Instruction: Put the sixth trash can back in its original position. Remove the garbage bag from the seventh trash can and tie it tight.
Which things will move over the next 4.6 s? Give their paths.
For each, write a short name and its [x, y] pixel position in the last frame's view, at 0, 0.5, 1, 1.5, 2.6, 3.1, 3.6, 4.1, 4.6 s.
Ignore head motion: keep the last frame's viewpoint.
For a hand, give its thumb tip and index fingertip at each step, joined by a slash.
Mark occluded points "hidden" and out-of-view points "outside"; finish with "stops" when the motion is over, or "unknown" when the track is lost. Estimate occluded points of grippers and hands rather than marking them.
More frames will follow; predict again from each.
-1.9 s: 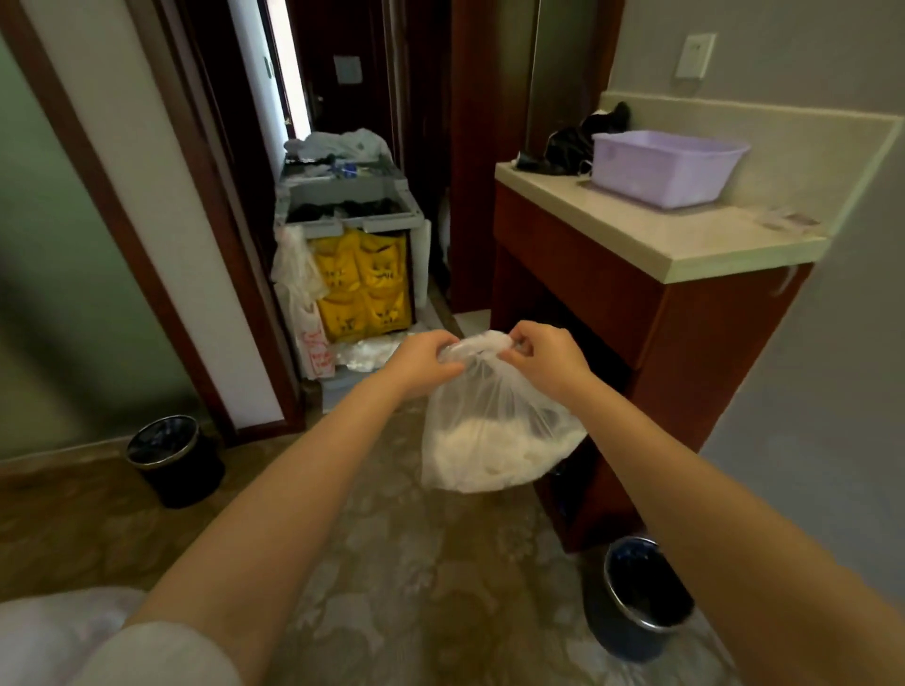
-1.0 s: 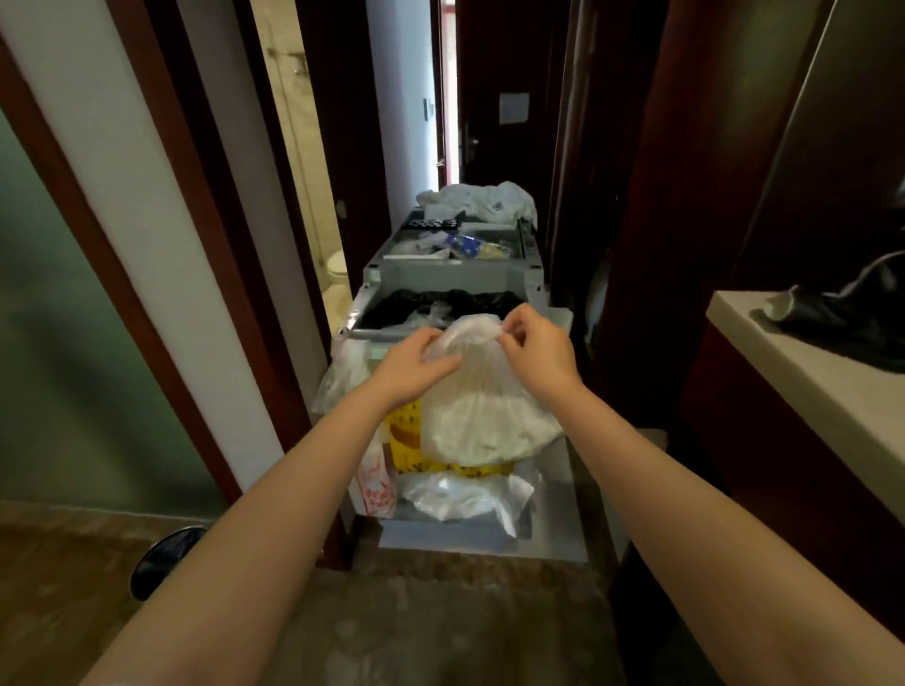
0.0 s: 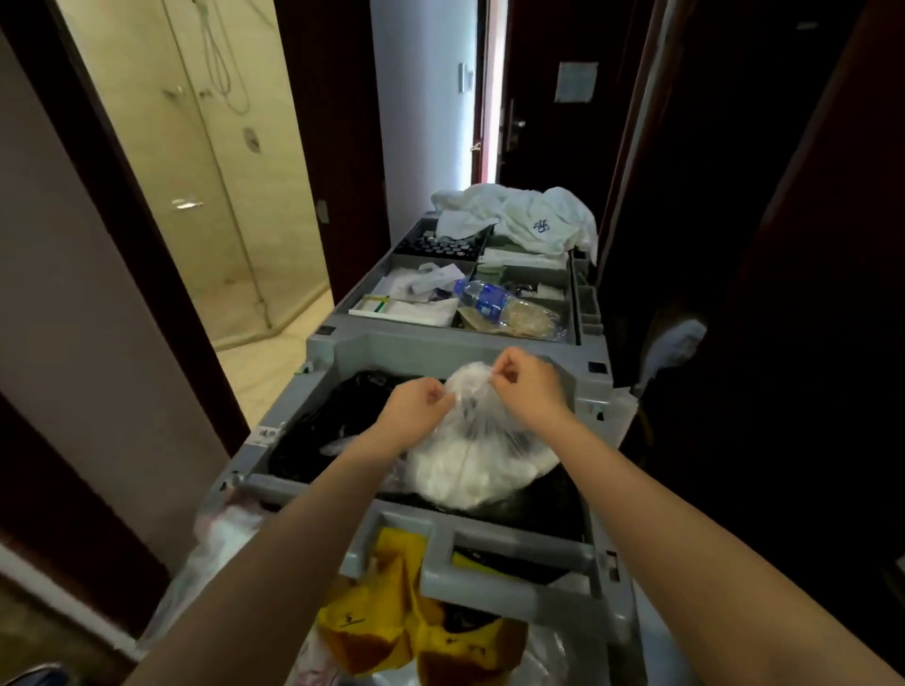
translucent garbage bag with white waste: [478, 446] [487, 469] [461, 480] [461, 480] hidden hidden hidden hidden hidden
left hand: [451, 395]/[442, 406] [436, 482]/[434, 480] [380, 446]/[379, 452] outside outside outside outside outside outside
right hand: [493, 374]/[494, 376] [477, 491]/[473, 493] [421, 452]/[421, 455] outside outside outside outside outside outside

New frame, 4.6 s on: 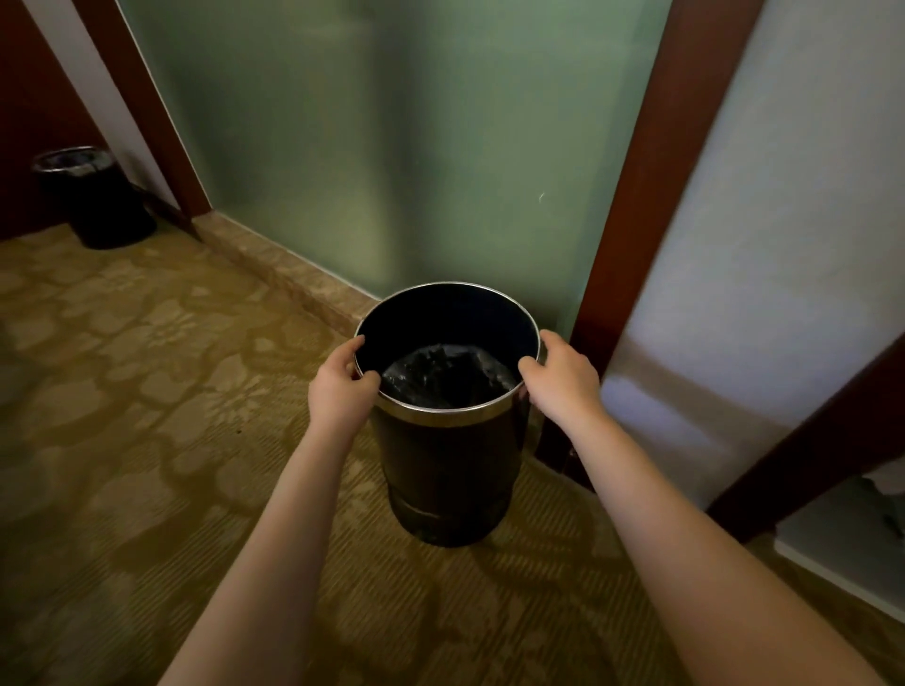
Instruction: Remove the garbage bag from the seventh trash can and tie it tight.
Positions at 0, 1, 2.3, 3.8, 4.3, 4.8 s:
black trash can outer sleeve with silver rim: [448, 403] [267, 313] [266, 406] stops
clear garbage bag with red wrappers: [448, 376] [448, 376] [448, 376] [448, 414] [443, 418] [445, 405]
left hand: [371, 375]/[360, 336] [148, 324]/[93, 258] [230, 426]/[223, 417] [404, 383]/[394, 395] [423, 412]/[424, 426] [405, 374]/[390, 376]
right hand: [524, 358]/[522, 347] [366, 328]/[392, 278] [314, 404]/[312, 387] [441, 484]/[449, 432] [451, 426]/[466, 441] [476, 354]/[495, 380]

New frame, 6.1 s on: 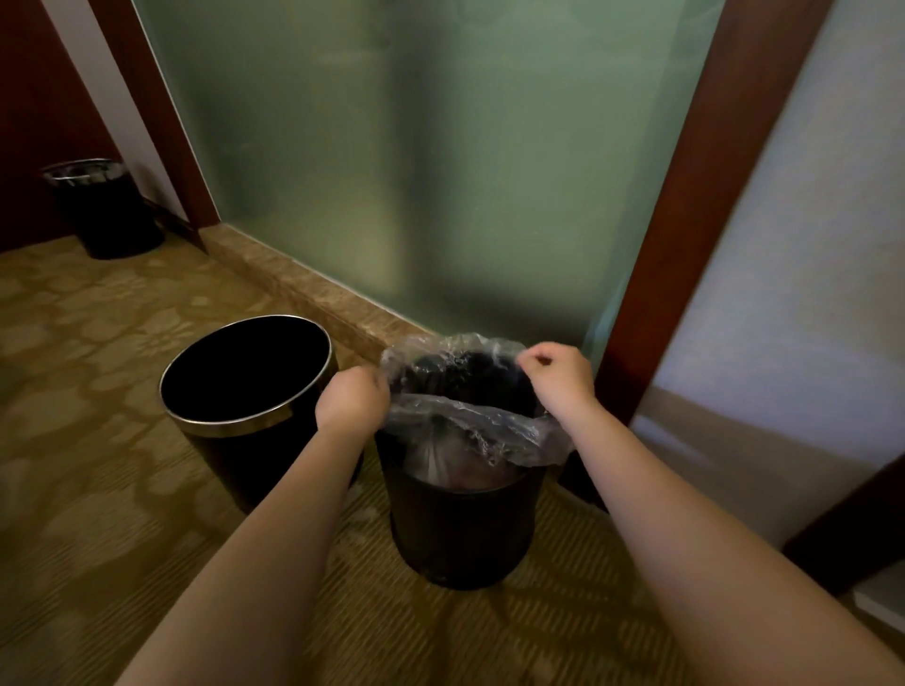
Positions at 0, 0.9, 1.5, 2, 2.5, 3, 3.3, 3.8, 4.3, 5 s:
clear garbage bag with red wrappers: [467, 417] [449, 433] [453, 423] [475, 405] [476, 405] [474, 403] [471, 417] [464, 414] [475, 410] [460, 427]
left hand: [381, 373]/[379, 398] [424, 363]/[389, 364] [406, 340]/[411, 344] [428, 347]/[417, 334] [463, 470]/[447, 446] [437, 353]/[431, 342] [441, 353]/[443, 339] [406, 350]/[401, 345] [432, 379]/[426, 375] [422, 352]/[419, 344]
right hand: [522, 352]/[515, 360] [455, 372]/[456, 373] [461, 335]/[434, 300] [510, 319]/[507, 320] [491, 335]/[494, 317] [494, 352]/[470, 356] [478, 428]/[485, 402] [517, 402]/[532, 383] [510, 317]/[511, 317] [420, 406]/[437, 350]

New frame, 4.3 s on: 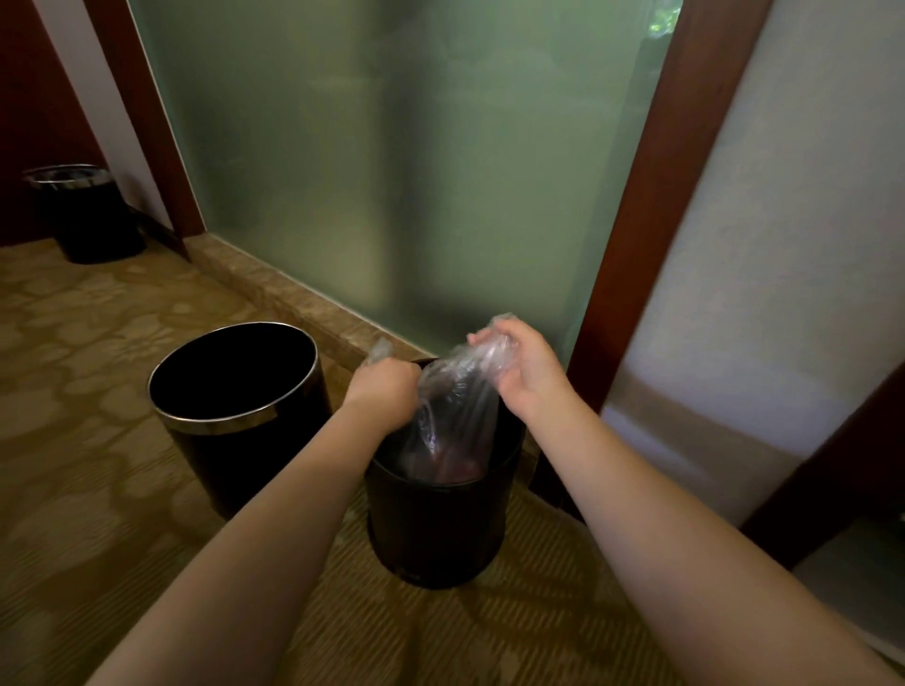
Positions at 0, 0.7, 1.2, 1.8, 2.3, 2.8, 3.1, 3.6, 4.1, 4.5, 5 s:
clear garbage bag with red wrappers: [452, 413] [436, 428] [431, 422] [439, 418] [434, 433] [447, 436] [449, 438] [451, 432] [457, 426] [451, 426] [448, 421]
left hand: [414, 383]/[408, 379] [405, 357]/[403, 350] [426, 412]/[404, 342] [461, 369]/[456, 358] [436, 371]/[429, 379] [446, 404]/[435, 393] [459, 392]/[453, 381] [465, 392]/[444, 365] [483, 385]/[478, 384] [486, 394]/[477, 384] [451, 384]/[454, 369]
right hand: [485, 327]/[487, 326] [402, 406]/[419, 356] [420, 366]/[427, 374] [466, 374]/[467, 388] [461, 389]/[451, 399] [459, 372]/[459, 373] [483, 380]/[480, 382] [482, 370]/[493, 380] [454, 339]/[444, 323] [478, 374]/[459, 368] [478, 348]/[473, 353]

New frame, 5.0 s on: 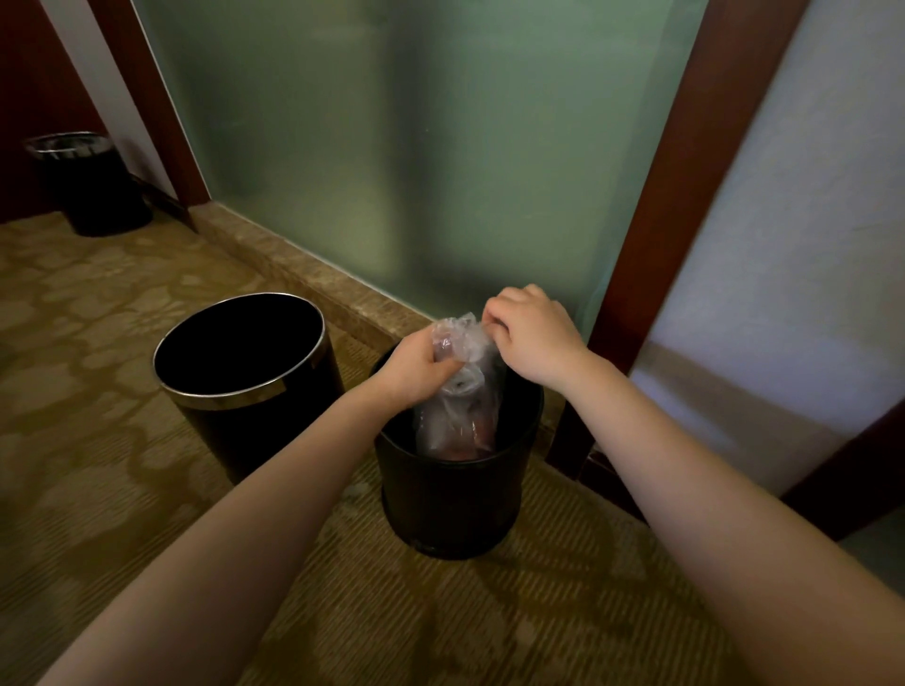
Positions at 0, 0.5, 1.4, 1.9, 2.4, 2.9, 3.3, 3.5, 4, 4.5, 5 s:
clear garbage bag with red wrappers: [461, 396] [457, 397] [440, 399] [439, 403] [446, 404] [451, 400] [455, 400] [454, 403] [458, 405] [453, 410] [460, 398]
left hand: [464, 357]/[467, 341] [460, 338]/[456, 345] [431, 341]/[445, 349] [459, 370]/[450, 340] [462, 379]/[456, 347] [455, 355]/[459, 341] [446, 348]/[449, 337] [457, 357]/[461, 347] [427, 359]/[425, 359] [389, 386]/[388, 382] [441, 375]/[429, 385]
right hand: [493, 318]/[487, 323] [474, 343]/[480, 353] [464, 347]/[463, 362] [471, 377]/[459, 364] [458, 389]/[454, 383] [473, 368]/[466, 373] [475, 355]/[473, 363] [489, 343]/[466, 314] [484, 352]/[485, 370] [521, 359]/[513, 375] [502, 324]/[499, 329]

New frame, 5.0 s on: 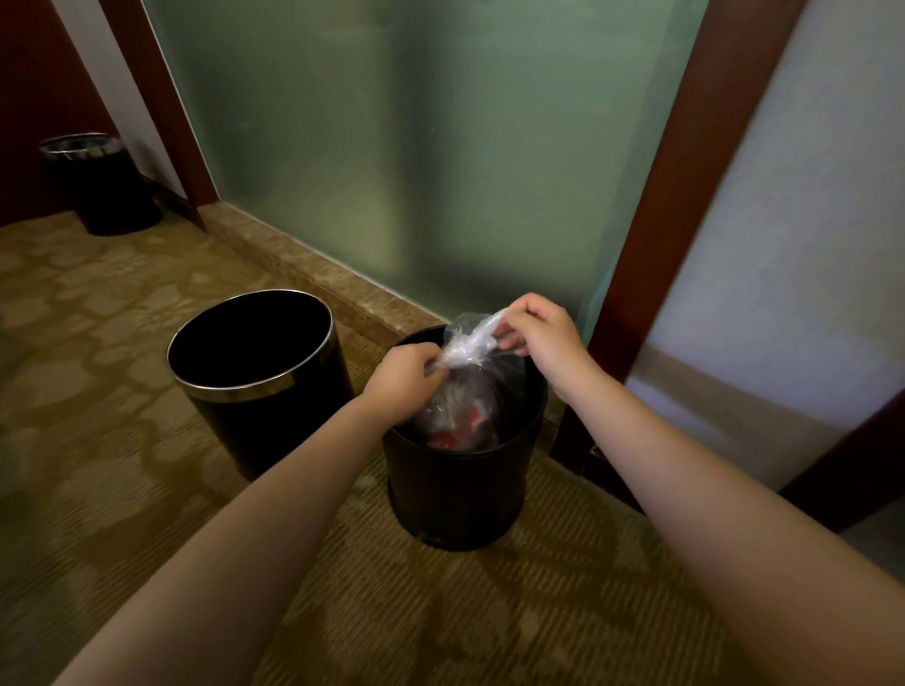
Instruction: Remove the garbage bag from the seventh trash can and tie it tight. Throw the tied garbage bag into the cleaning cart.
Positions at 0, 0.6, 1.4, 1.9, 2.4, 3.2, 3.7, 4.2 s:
clear garbage bag with red wrappers: [465, 389] [455, 390] [177, 373] [1, 617] [78, 609] [78, 609] [78, 609] hidden
left hand: [447, 368]/[435, 379] [436, 349]/[419, 372] [205, 252]/[197, 249] [42, 510]/[38, 503] [162, 345]/[166, 342] outside unknown
right hand: [507, 319]/[503, 323] [491, 335]/[496, 341] [244, 256]/[258, 238] [107, 480]/[115, 466] [213, 366]/[211, 352] outside unknown

